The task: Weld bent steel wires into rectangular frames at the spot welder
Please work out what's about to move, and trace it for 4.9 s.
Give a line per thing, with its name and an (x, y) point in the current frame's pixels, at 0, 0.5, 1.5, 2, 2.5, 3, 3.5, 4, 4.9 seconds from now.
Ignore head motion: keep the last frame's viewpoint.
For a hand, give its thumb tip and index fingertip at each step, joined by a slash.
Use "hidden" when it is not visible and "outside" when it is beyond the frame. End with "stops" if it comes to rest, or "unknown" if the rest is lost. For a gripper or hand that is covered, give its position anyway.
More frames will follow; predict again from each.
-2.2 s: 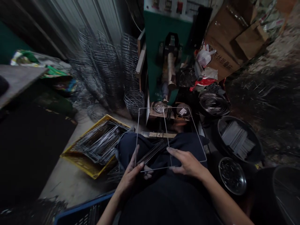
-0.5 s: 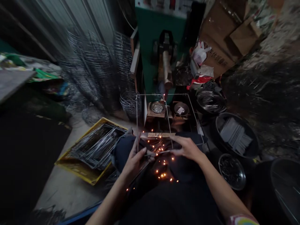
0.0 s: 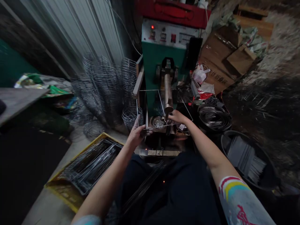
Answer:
rectangular steel wire frame: (163, 109) (162, 105) (167, 160) (168, 151) (169, 144) (170, 138) (169, 134) (167, 133) (163, 127)
short straight steel rod: (163, 108) (161, 104) (167, 161) hidden hidden hidden hidden hidden hidden
left hand: (146, 126)/(139, 116) (145, 122)/(138, 114) (128, 147)/(132, 140) unknown
right hand: (165, 116)/(166, 117) (163, 113)/(166, 115) (204, 167)/(201, 164) (249, 183)/(248, 186) (244, 190)/(245, 192) (187, 144)/(187, 147) (175, 141)/(176, 145) (169, 133)/(169, 136) (166, 126)/(167, 129)

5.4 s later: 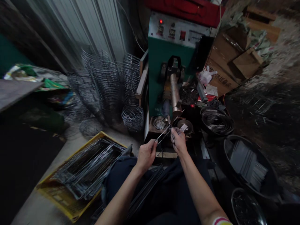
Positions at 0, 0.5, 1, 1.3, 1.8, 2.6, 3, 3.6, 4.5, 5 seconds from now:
rectangular steel wire frame: (169, 129) (172, 128) (173, 127) (173, 129) (71, 160) hidden hidden hidden hidden hidden
rectangular steel wire frame: hidden hidden hidden hidden hidden hidden hidden (154, 162) (155, 175) (155, 187)
left hand: (156, 142)/(157, 147) (159, 140)/(159, 145) (160, 134)/(160, 139) (161, 134)/(160, 139) (62, 179)/(68, 177) (121, 216)/(119, 218) (126, 206)/(122, 214) (143, 157)/(144, 157) unknown
right hand: (172, 129)/(173, 132) (174, 127)/(174, 131) (176, 124)/(176, 128) (179, 136)/(178, 140) (177, 167)/(178, 167) (183, 163)/(182, 162) (226, 158)/(225, 156) (239, 166)/(247, 169) unknown

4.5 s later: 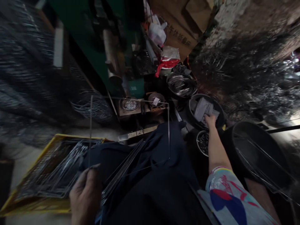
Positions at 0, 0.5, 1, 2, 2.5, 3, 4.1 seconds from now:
rectangular steel wire frame: (124, 149) (124, 157) (129, 142) (142, 142) (136, 140) (137, 137) (133, 130)
short straight steel rod: hidden hidden (176, 114) (119, 146) (135, 137) (136, 136) (135, 130)

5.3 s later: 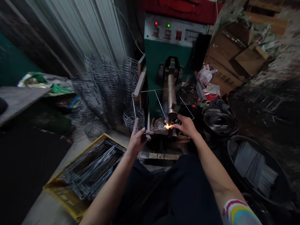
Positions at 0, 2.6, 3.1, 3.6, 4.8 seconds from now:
rectangular steel wire frame: (162, 110) hidden hidden (167, 137) (169, 133)
left hand: (147, 128)/(138, 119) (168, 148)/(169, 146) (172, 148)/(172, 152) (155, 143)/(153, 147) (157, 148)/(158, 151)

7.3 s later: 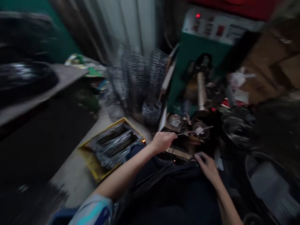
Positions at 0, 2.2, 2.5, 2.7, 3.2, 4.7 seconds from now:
left hand: (173, 137)/(172, 140) (113, 197)/(111, 193) (113, 197)/(113, 193) (112, 191)/(111, 189) (124, 189)/(125, 187) (212, 175)/(205, 172)

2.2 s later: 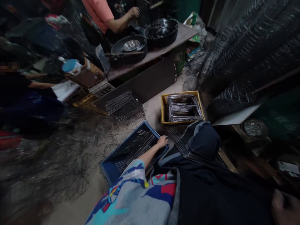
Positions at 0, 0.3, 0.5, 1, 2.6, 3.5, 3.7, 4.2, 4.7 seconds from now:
rectangular steel wire frame: hidden hidden hidden hidden hidden (231, 178) (234, 168) (257, 179) (265, 192)
left hand: (172, 138)/(171, 136) (174, 139)/(173, 137) (173, 135)/(172, 133) (189, 142)/(189, 142) unknown

